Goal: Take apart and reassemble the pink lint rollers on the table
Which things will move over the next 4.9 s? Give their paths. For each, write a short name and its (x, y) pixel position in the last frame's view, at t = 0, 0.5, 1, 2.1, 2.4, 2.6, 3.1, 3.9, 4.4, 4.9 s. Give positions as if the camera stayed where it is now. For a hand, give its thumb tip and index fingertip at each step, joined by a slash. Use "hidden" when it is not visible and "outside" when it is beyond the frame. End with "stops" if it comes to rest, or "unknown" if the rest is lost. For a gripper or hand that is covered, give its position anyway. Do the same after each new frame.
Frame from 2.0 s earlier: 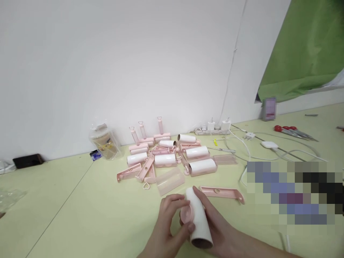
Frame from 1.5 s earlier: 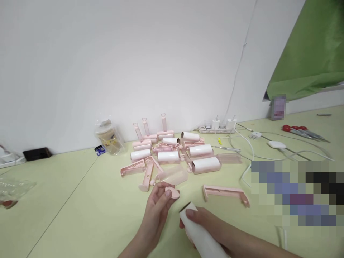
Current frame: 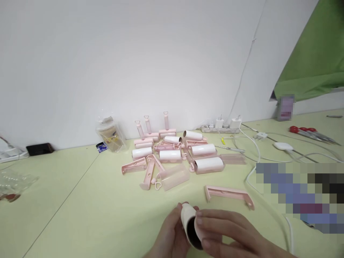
white lint roll: (191, 224) (185, 217) (175, 226) (187, 185) (201, 196) (205, 200) (207, 203) (195, 235) (197, 248) (191, 239)
pink roller frame: (230, 195) (230, 195) (230, 195) (226, 196) (219, 200) (221, 204) (221, 205) (207, 249) (212, 255) (207, 246)
round pink end cap: (200, 228) hidden hidden (192, 202) (206, 217) (210, 222) (209, 227) hidden hidden hidden
left hand: (182, 199)/(190, 206) (181, 199)/(194, 209) (175, 194)/(188, 206) (178, 163)/(181, 168) (191, 169)/(193, 173) (195, 171)/(197, 175) (198, 173)/(202, 178) outside/(203, 235) outside/(213, 251) outside/(203, 211)
right hand: (211, 251)/(200, 241) outside/(182, 244) unknown

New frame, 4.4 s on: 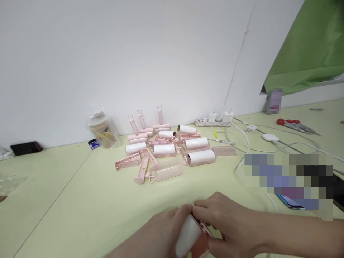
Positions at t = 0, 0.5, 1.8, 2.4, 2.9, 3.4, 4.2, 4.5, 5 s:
white lint roll: (188, 235) (182, 228) (185, 208) (181, 213) (180, 217) (186, 217) stops
translucent pink roller cover: (168, 172) (168, 172) (185, 215) (179, 218) (180, 220) (184, 226) (185, 221) stops
pink roller frame: (201, 240) (197, 232) (188, 195) (183, 201) (183, 205) (185, 207) (182, 205) stops
left hand: outside/(202, 236) (191, 254)/(194, 201) (184, 225)/(170, 187) (182, 225)/(161, 184) (180, 228)/(170, 191) (180, 229)/(172, 193) (179, 220)/(175, 197) stops
right hand: (213, 241)/(207, 238) (208, 239)/(205, 225) (195, 200)/(187, 190) (191, 206)/(182, 198) (189, 210)/(182, 204) (125, 168)/(125, 163) (186, 194)/(181, 190) (197, 201)/(183, 198) (198, 208)/(185, 204)

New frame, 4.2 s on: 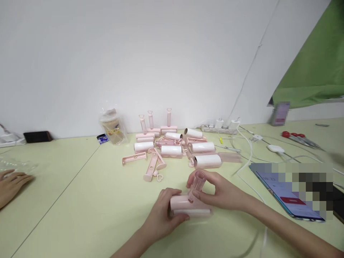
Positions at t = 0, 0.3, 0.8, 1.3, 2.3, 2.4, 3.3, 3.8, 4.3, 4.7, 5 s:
white lint roll: (191, 212) (193, 214) (193, 214) (193, 213) (194, 212) (194, 212) hidden hidden hidden (176, 224) (179, 216)
translucent pink roller cover: (193, 217) (195, 219) (195, 218) (196, 218) (197, 216) (197, 217) hidden hidden hidden (178, 229) (180, 222)
pink roller frame: (190, 203) (190, 203) (190, 204) (182, 206) (190, 203) (190, 204) (187, 209) (188, 219) (188, 221) (176, 212) (178, 206)
translucent pink handle tube: (197, 186) (200, 191) (202, 188) (197, 193) (201, 190) (203, 191) (194, 185) (197, 188) (195, 191) (174, 199) (177, 193)
left hand: (185, 217)/(182, 195) (186, 217)/(182, 195) (187, 219)/(182, 197) (186, 219)/(182, 197) (188, 217)/(171, 177) (188, 217)/(171, 177) (189, 219)/(175, 184) (203, 245)/(173, 200) outside/(171, 205) (164, 227)/(162, 186) (167, 219)/(166, 183)
right hand: (196, 192)/(191, 188) (205, 200)/(193, 195) (207, 206)/(195, 201) (192, 203)/(182, 208) (191, 200)/(186, 198) (192, 202)/(184, 196) (180, 183)/(196, 194) (182, 185)/(198, 199) (178, 188)/(190, 200) (167, 178)/(164, 180) (165, 181)/(161, 181)

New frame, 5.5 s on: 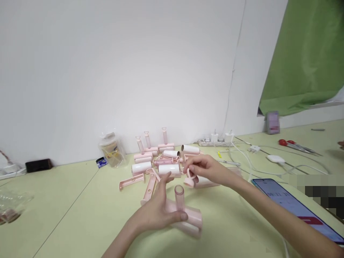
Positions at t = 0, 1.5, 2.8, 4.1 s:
white lint roll: (186, 227) (187, 217) (190, 223) (189, 225)
translucent pink roller cover: (187, 232) (188, 221) (190, 227) (189, 230)
pink roller frame: (184, 214) (192, 216) (193, 218) (195, 218)
pink heart-shaped loop cap: (190, 178) (181, 178) (187, 182) (184, 181)
left hand: (185, 219)/(172, 176) (181, 177)/(189, 189) (172, 184)/(184, 203) (186, 181)/(185, 193)
right hand: (189, 167)/(185, 172) (177, 184)/(182, 195) (172, 191)/(164, 189) (177, 196)/(169, 191)

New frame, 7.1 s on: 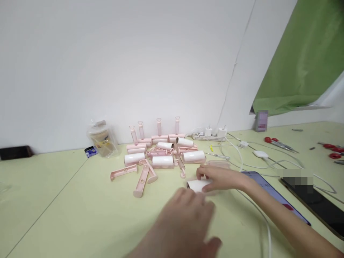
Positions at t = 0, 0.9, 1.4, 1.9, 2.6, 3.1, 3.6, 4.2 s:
white lint roll: (199, 186) (176, 199) (174, 197) (187, 197) (205, 196) (200, 206) (194, 224) (195, 224)
translucent pink roller cover: (211, 191) (176, 214) (183, 218) (193, 222) (174, 192) (177, 186) stops
round pink end cap: hidden (165, 205) hidden hidden (195, 198) (170, 203) (173, 207) (178, 209)
round pink end cap: hidden (187, 210) hidden hidden (213, 211) (201, 224) (198, 247) (200, 244)
left hand: (217, 253)/(205, 213) (161, 189)/(165, 228) (165, 192)/(182, 215) (168, 195)/(165, 186) (170, 204)/(166, 184) (175, 196)/(172, 203) (172, 203)/(174, 197) (183, 214)/(181, 196)
right hand: (205, 190)/(200, 182) (182, 191)/(177, 202) (179, 196)/(164, 208) unknown

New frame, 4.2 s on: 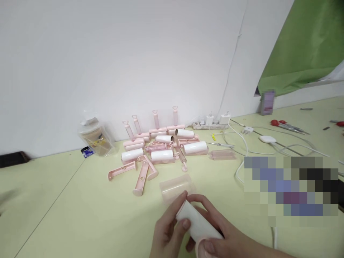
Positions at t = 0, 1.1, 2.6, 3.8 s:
white lint roll: (199, 225) (167, 193) (176, 223) (115, 196)
round pink end cap: (180, 209) (146, 185) hidden hidden
round pink end cap: (206, 249) outside hidden hidden
pink roller frame: (141, 178) (141, 178) (141, 178) (139, 160)
left hand: (186, 215)/(183, 193) (151, 188)/(148, 173) (165, 191)/(168, 183) (113, 176)/(117, 177)
right hand: (204, 242)/(185, 199) outside/(185, 255) outside/(163, 204) (142, 161)/(137, 162)

